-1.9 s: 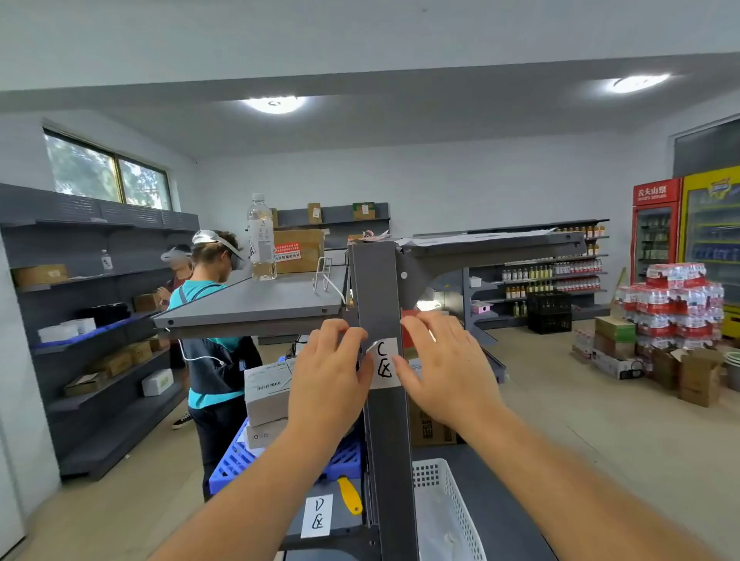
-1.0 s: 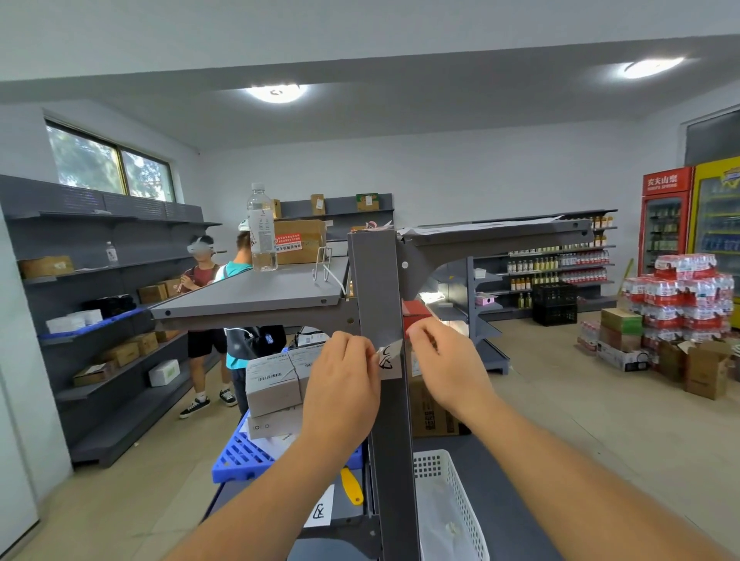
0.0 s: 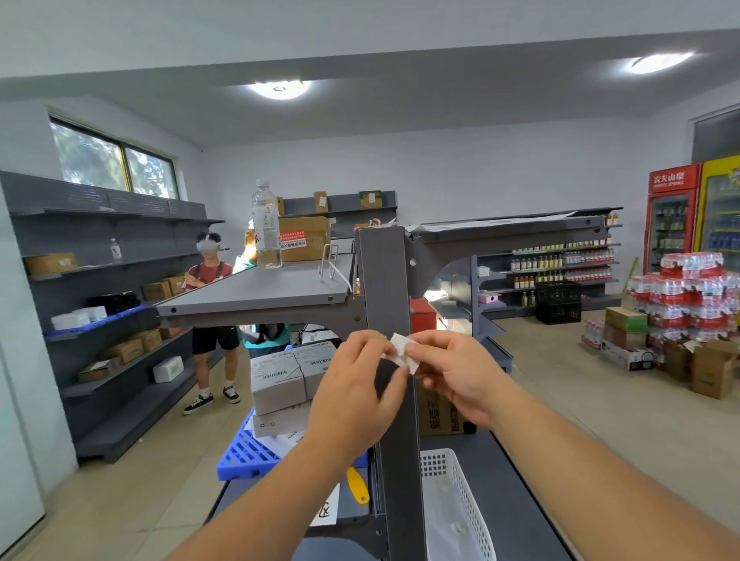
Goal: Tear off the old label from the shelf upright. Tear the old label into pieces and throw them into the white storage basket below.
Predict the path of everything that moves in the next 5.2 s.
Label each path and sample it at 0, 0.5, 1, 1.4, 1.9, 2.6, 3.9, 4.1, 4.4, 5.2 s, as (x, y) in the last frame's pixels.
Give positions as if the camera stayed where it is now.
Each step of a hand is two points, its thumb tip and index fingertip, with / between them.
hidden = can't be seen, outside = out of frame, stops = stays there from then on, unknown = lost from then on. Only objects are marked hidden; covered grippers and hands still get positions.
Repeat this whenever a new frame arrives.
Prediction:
white label marked C: (401, 353) (407, 371) (414, 368) (406, 374) (418, 362) hidden hidden hidden hidden hidden
white label marked D: (327, 507) (327, 507) (327, 507) (327, 507) (327, 507) (327, 507) (331, 500) (338, 477) (340, 441) (376, 401)
left hand: (404, 369)/(396, 356) (400, 364)/(406, 355) (405, 373)/(416, 360) (413, 375)/(415, 366) (408, 365)/(417, 351) (329, 403)/(340, 393) (328, 508)/(331, 505) (339, 475)/(339, 478) (340, 435)/(342, 434) (371, 410)/(369, 405)
right hand: (408, 347)/(396, 348) (409, 356)/(396, 362) (414, 357)/(401, 356) (410, 373)/(404, 373) (420, 368)/(412, 363) (458, 442)/(449, 430) (435, 413)/(425, 404) (436, 416)/(423, 416) (421, 412)/(408, 419) (389, 392)/(386, 414)

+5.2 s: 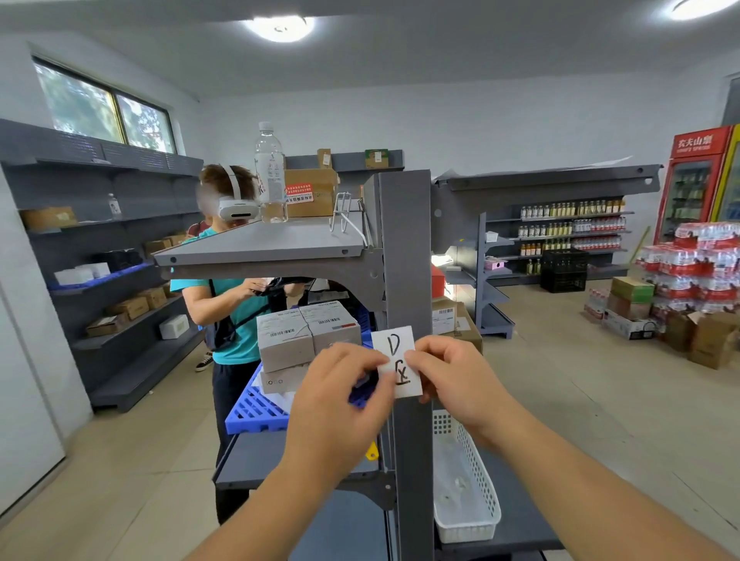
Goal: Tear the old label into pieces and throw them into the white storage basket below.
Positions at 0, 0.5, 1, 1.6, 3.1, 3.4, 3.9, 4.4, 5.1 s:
white label marked D: (397, 361) (409, 370) (422, 367) (416, 369) (458, 322) (479, 321) (517, 337) (561, 362) (568, 375)
translucent label backing paper: hidden hidden hidden hidden (410, 343) (424, 356) (469, 456) (495, 454) hidden
left hand: (390, 371)/(388, 366) (375, 350)/(385, 354) (380, 366)/(395, 375) (392, 358)/(404, 367) (376, 357)/(391, 368) (393, 374)/(404, 388) (455, 436)/(452, 454) (471, 462)/(475, 454) (466, 469)/(470, 457)
right hand: (408, 353)/(404, 375) (412, 349)/(410, 365) (417, 341)/(412, 356) (413, 345)/(409, 350) (486, 310)/(471, 319) (513, 305)/(501, 313) (550, 316)/(537, 325) (594, 343)/(583, 351) (603, 356)/(590, 364)

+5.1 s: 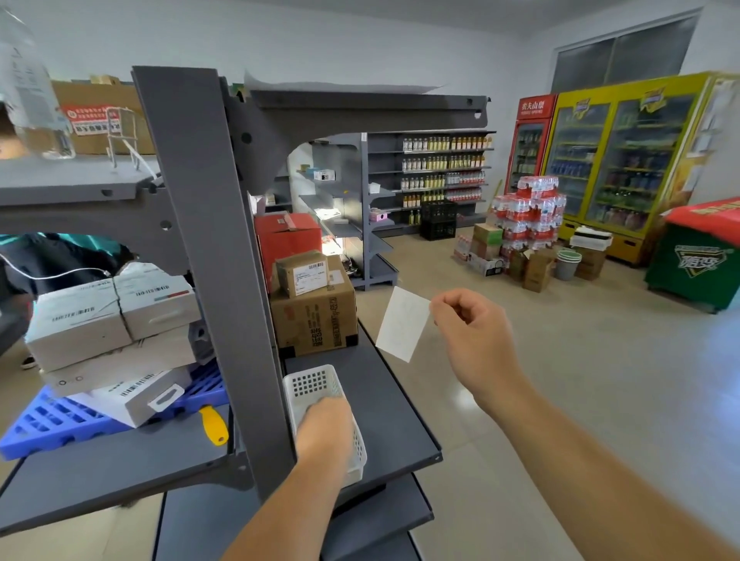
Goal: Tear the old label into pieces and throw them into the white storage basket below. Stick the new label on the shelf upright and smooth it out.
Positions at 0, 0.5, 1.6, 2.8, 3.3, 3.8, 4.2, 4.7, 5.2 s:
white label marked D: (404, 324) (389, 331) (279, 313) (220, 271) stops
left hand: (327, 428)/(333, 414) (332, 416)/(333, 415) (293, 341)/(280, 323) (199, 263)/(196, 264) (195, 257)/(201, 266) (197, 258)/(201, 267) (196, 259)/(199, 271) (203, 258)/(182, 274) (186, 223)/(179, 253)
right hand: (436, 300)/(425, 310) (421, 307)/(412, 316) (298, 302)/(282, 319) (241, 260)/(239, 276) (241, 259)/(241, 274) (243, 259)/(243, 273) (245, 259)/(242, 275) (245, 259)/(256, 276) (244, 226)/(250, 240)

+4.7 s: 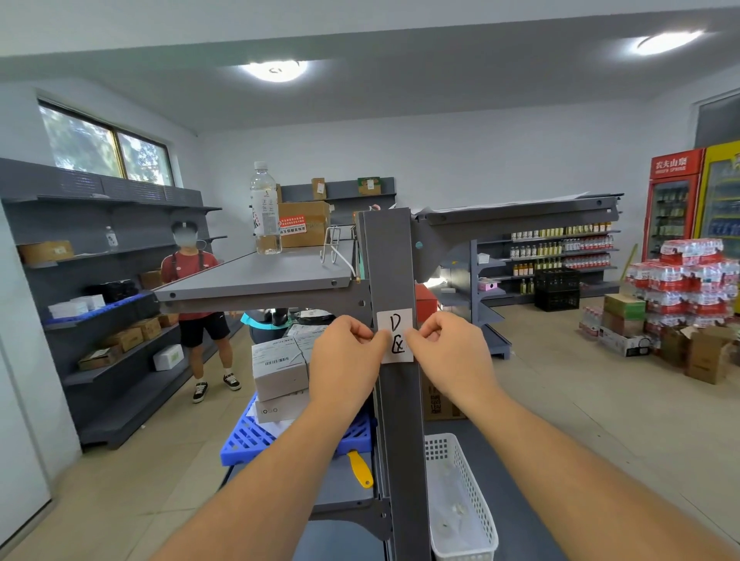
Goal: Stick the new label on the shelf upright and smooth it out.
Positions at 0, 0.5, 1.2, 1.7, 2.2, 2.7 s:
left hand: (386, 327)/(373, 338) (379, 303)/(371, 323) (384, 355)/(371, 365) (391, 352)/(377, 364) (387, 311)/(369, 348) (388, 307)/(369, 348)
right hand: (412, 329)/(421, 342) (415, 305)/(416, 315) (409, 355)/(422, 359) (409, 355)/(421, 360) (410, 318)/(419, 335) (407, 309)/(416, 328)

